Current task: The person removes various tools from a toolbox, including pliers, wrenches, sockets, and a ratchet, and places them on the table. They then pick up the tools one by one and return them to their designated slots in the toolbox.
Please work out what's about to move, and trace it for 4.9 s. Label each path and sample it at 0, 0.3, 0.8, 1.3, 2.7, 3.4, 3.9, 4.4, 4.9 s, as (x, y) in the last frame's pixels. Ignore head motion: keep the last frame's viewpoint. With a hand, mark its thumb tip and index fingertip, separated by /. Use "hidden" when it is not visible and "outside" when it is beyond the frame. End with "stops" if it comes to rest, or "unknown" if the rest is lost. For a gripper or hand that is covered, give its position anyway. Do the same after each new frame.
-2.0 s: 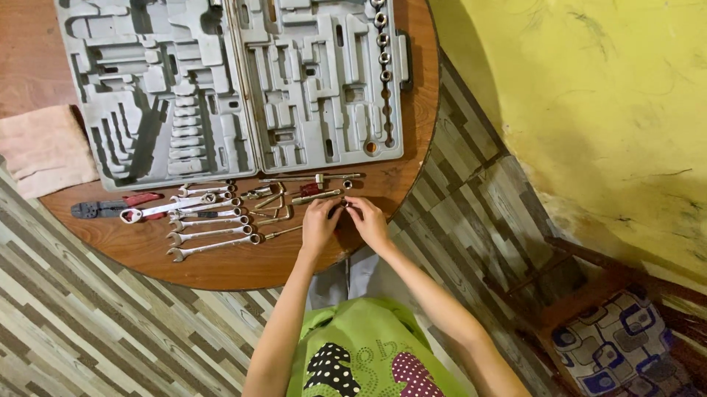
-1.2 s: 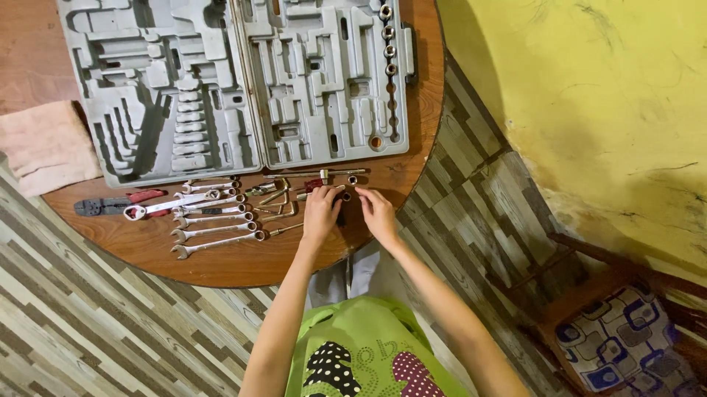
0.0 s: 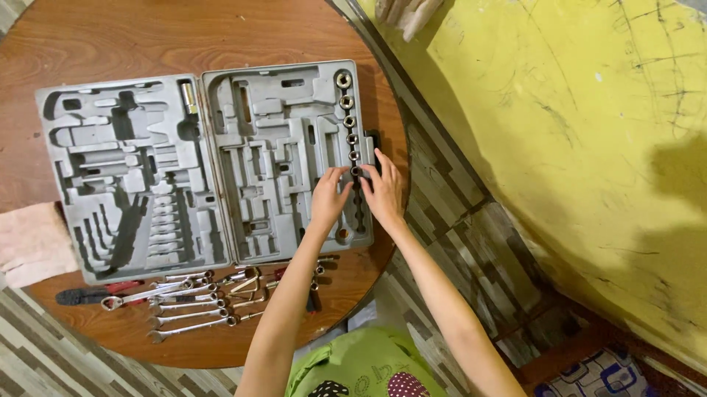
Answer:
small chrome socket: (356, 171) (356, 171) (356, 171) (353, 194) (328, 270) stops
left hand: (350, 184)/(348, 170) (352, 179)/(351, 166) (351, 180)/(353, 170) (343, 201)/(348, 192) (326, 278)/(326, 271) (329, 277)/(326, 265) (332, 234)/(332, 227) (343, 185)/(342, 174) (352, 165)/(352, 151)
right hand: (362, 180)/(362, 168) (359, 178)/(359, 167) (358, 178)/(357, 167) (355, 199)/(351, 188) (336, 283)/(331, 271) (340, 277)/(335, 264) (364, 230)/(363, 221) (366, 177)/(367, 166) (360, 163)/(361, 150)

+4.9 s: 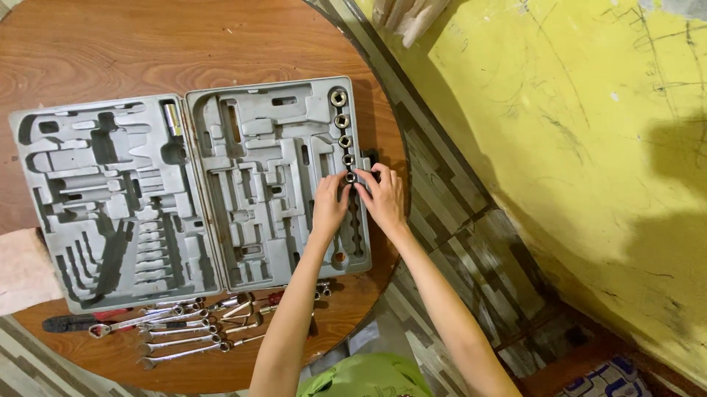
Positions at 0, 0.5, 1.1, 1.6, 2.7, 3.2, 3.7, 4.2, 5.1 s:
chrome socket: (350, 178) (349, 177) (352, 190) (341, 234) (328, 315) (323, 307) stops
left hand: (348, 188)/(348, 173) (347, 186)/(348, 175) (349, 197)/(350, 186) (338, 240)/(341, 231) (324, 319)/(325, 310) (320, 311)/(318, 304) (319, 309)/(316, 302) (312, 309)/(309, 306) (341, 200)/(336, 189)
right hand: (356, 185)/(357, 172) (355, 185)/(353, 176) (356, 197)/(354, 185) (345, 243)/(343, 230) (332, 325)/(328, 316) (327, 314)/(323, 306) (326, 311)/(321, 301) (337, 307)/(335, 300) (356, 190)/(359, 177)

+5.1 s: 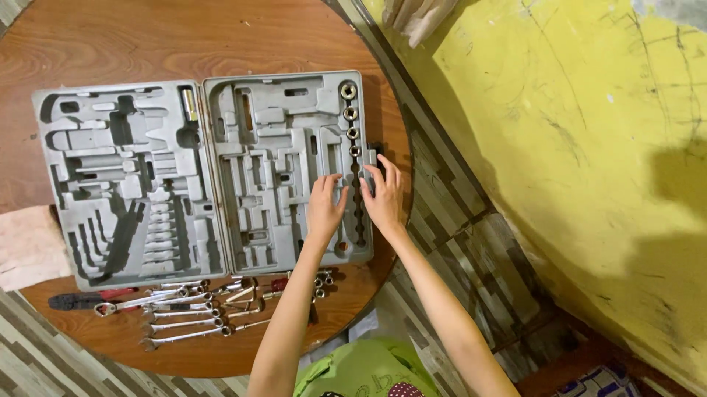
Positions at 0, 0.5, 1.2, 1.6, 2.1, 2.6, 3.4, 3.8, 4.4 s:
chrome socket: (356, 151) (356, 151) (355, 153) (355, 150) (355, 153) (357, 162) (348, 231) (332, 268) (330, 303)
left hand: (346, 189)/(341, 178) (350, 162)/(348, 144) (351, 161)/(353, 150) (354, 158)/(355, 146) (350, 160)/(354, 149) (350, 168)/(356, 155) (343, 239)/(346, 227) (328, 273)/(330, 261) (326, 306)/(330, 295)
right hand: (361, 180)/(365, 167) (359, 157)/(358, 141) (357, 160)/(357, 146) (356, 159)/(358, 146) (356, 161)/(356, 147) (358, 169)/(356, 153) (347, 241)/(346, 226) (333, 281)/(329, 267) (334, 317)/(332, 306)

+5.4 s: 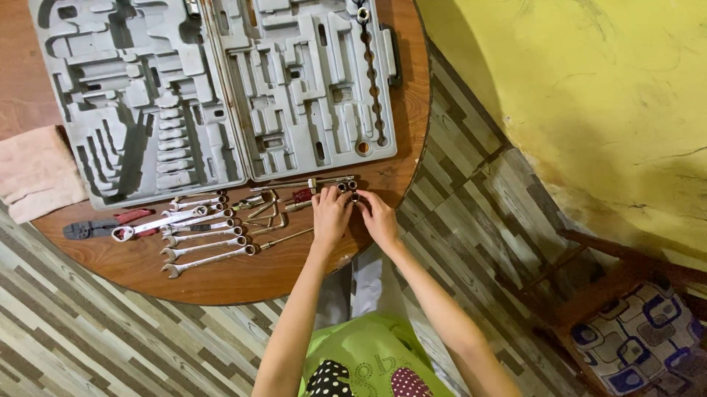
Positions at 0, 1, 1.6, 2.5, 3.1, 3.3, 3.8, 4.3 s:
medium chrome socket: (363, 14) (363, 14) (363, 14) (363, 14) (365, 14) (364, 14) (364, 15) (368, 29)
left hand: (351, 206)/(349, 196) (346, 201)/(341, 190) (361, 128)/(356, 118) (361, 26)/(353, 6) (361, 28)/(359, 11) (359, 26)/(359, 10) (359, 27)/(360, 8) (361, 42)/(363, 23)
right hand: (358, 204)/(356, 192) (371, 191)/(368, 181) (378, 123)/(376, 112) (375, 17)/(373, 0) (369, 24)/(366, 3) (368, 25)/(365, 5) (365, 24)/(363, 6) (368, 38)/(366, 19)

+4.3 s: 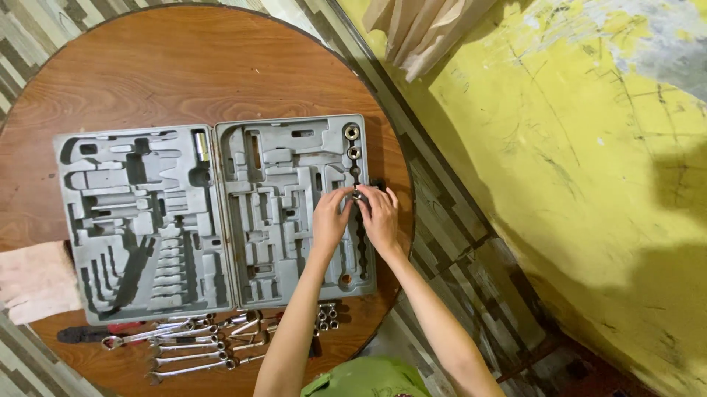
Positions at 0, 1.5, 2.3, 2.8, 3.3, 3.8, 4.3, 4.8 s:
medium chrome socket: (357, 195) (345, 318) (345, 307) stops
left hand: (350, 203)/(353, 191) (339, 322)/(342, 312) (340, 311)/(340, 300) (337, 317)/(336, 306) (337, 266)/(335, 257) (348, 191)/(344, 180) (351, 163)/(349, 147) (349, 162)/(349, 149)
right hand: (357, 202)/(356, 188) (348, 329)/(347, 317) (346, 318)/(346, 303) (354, 316)/(349, 306) (357, 264)/(354, 256) (364, 184)/(364, 171) (359, 161)/(359, 142) (357, 161)/(357, 145)

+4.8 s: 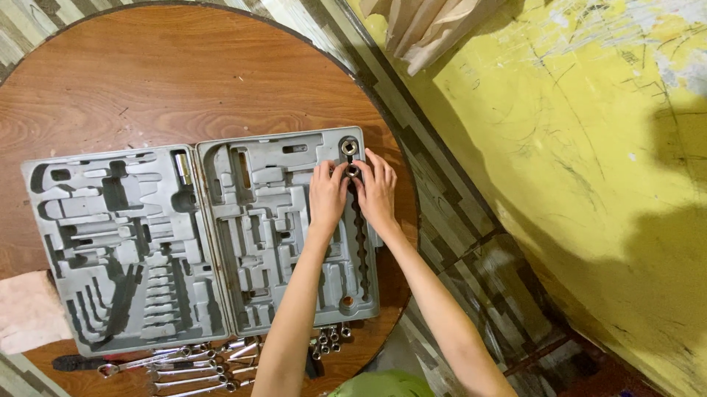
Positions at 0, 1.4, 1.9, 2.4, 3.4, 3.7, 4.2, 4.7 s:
large chrome socket: (351, 171) (348, 289) (343, 353) (351, 359) (350, 341) stops
left hand: (346, 181)/(346, 167) (340, 296)/(343, 284) (335, 358)/(339, 348) (342, 364)/(344, 355) (343, 348)/(340, 340) (337, 348)/(330, 344) (331, 280)/(323, 274) (337, 195)/(330, 181)
right hand: (355, 179)/(354, 163) (351, 300)/(349, 286) (348, 364)/(345, 355) (354, 375)/(352, 364) (351, 355)/(354, 340) (357, 350)/(356, 337) (358, 276)/(360, 263) (357, 186)/(362, 171)

